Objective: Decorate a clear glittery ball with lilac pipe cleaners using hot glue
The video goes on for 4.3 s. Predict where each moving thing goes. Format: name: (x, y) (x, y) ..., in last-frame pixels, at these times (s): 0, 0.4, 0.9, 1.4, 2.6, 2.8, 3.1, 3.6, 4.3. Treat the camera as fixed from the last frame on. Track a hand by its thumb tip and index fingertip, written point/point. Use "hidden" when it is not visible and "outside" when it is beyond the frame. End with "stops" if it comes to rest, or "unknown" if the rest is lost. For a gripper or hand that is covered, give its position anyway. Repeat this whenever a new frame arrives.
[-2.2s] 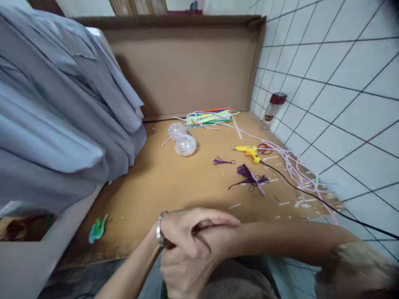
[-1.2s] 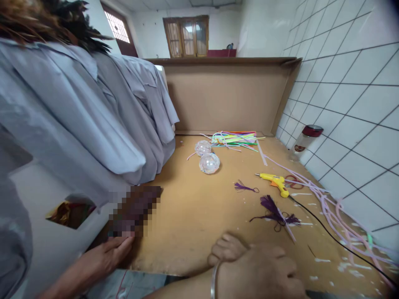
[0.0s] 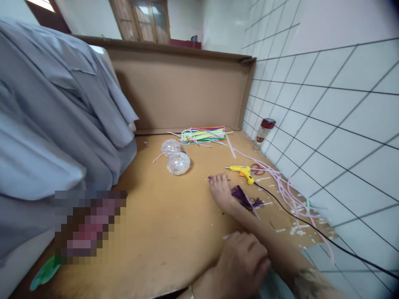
clear glittery ball: (171, 148) (171, 148) (171, 148) (171, 148) (171, 148) (171, 148) (171, 148) (168, 147) (185, 160)
clear glittery ball: (178, 164) (178, 164) (178, 164) (178, 164) (150, 165) (148, 165) (144, 164) (141, 163) (133, 168)
small purple tassel: (211, 178) (211, 178) (211, 178) (206, 176) (206, 169) stops
yellow hot glue gun: (243, 172) (243, 172) (243, 172) (243, 172) (244, 172) (243, 172) (233, 170) stops
left hand: (266, 254)/(261, 253) (229, 212)/(227, 201) (244, 241)/(248, 240) (254, 242)/(251, 235) (157, 169)/(147, 157) (154, 170)/(144, 157) (154, 168)/(141, 154) (152, 169)/(145, 156) (165, 163)/(166, 159)

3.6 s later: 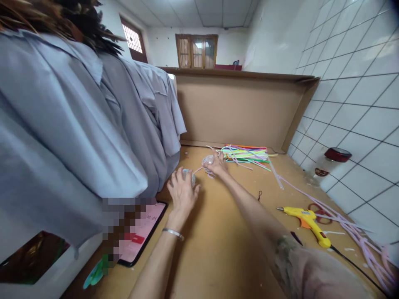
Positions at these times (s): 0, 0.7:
clear glittery ball: (209, 164) (231, 184)
left hand: (195, 186)/(191, 171) (214, 186)/(211, 179)
right hand: (203, 166)/(212, 150) (226, 196)/(241, 173)

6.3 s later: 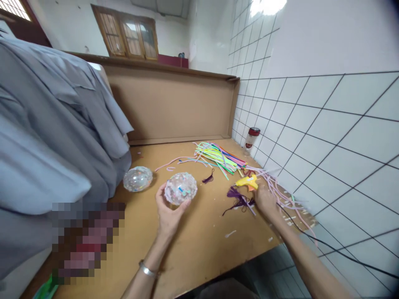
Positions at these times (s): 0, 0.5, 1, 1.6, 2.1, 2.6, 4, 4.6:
clear glittery ball: (180, 189) (177, 189) (193, 192) (190, 192) (192, 196) (193, 196) (192, 202) (195, 197)
left hand: (188, 198)/(166, 185) (185, 198)/(163, 185) (198, 207)/(181, 183) (191, 203)/(180, 182) (190, 200)/(184, 184) (178, 190)/(181, 185) (185, 198)/(185, 195) (200, 217)/(189, 186)
right hand: (254, 189)/(257, 191) (255, 183)/(256, 178) (196, 198)/(202, 175) (193, 208)/(196, 176) (204, 184)/(194, 190) (192, 207)/(194, 180) (191, 215)/(194, 181) (195, 202)/(196, 187)

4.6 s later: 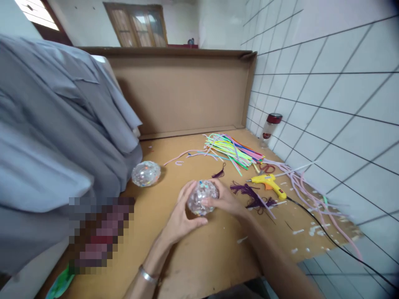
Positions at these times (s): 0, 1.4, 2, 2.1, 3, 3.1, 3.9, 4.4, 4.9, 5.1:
clear glittery ball: (203, 197) (196, 198) (195, 198) (195, 197) (187, 193) (188, 192) (198, 199) (197, 195) (198, 184) (197, 182)
bundle of multicoloured pipe cleaners: (233, 150) (233, 150) (233, 150) (233, 150) (233, 150) (233, 150) (223, 146) (233, 144) (232, 148) (232, 148)
bunch of dark purple tassels: (253, 197) (260, 224) stops
left hand: (208, 220)/(196, 183) (203, 209)/(192, 184) (204, 208)/(191, 184) (201, 206)/(189, 183) (193, 200)/(180, 179) (193, 200)/(181, 180) (199, 209)/(198, 187) (200, 208)/(197, 185) (204, 198)/(190, 171) (205, 198)/(187, 167)
right hand: (202, 203)/(204, 185) (276, 217)/(269, 211) (322, 209)/(315, 201) (304, 199)/(299, 190) (208, 163)/(205, 164) (202, 155)/(197, 151) (228, 141)/(231, 138) (227, 156)/(226, 150) (195, 193)/(199, 170) (198, 187)/(201, 170)

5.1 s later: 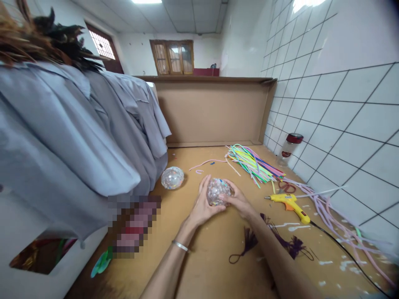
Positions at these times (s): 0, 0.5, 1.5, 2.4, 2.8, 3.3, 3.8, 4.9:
clear glittery ball: (219, 192) (217, 194) (206, 192) (218, 195) (214, 194) (215, 197) (216, 198) (219, 204)
left hand: (226, 208)/(210, 177) (222, 206)/(211, 183) (194, 186)/(217, 192) (224, 209)/(218, 187) (219, 203)/(207, 184) (222, 203)/(209, 185) (224, 209)/(210, 184) (226, 216)/(219, 191)
right hand: (220, 196)/(221, 181) (224, 201)/(222, 181) (219, 206)/(221, 178) (220, 196)/(221, 185) (223, 196)/(221, 183) (223, 196)/(219, 186) (224, 196)/(220, 187) (223, 200)/(218, 193)

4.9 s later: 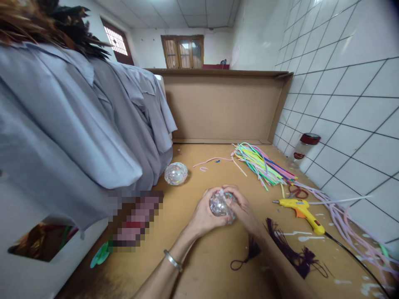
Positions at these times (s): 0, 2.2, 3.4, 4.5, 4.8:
clear glittery ball: (223, 205) (217, 201) (222, 199) (234, 192) (229, 191)
left hand: (229, 219)/(223, 191) (224, 205)/(212, 187) (227, 209)/(218, 184) (257, 244)/(271, 243) (260, 248)/(268, 248)
right hand: (228, 200)/(222, 193) (235, 209)/(232, 201) (225, 214)/(222, 189) (225, 198)/(217, 192) (224, 195)/(217, 189)

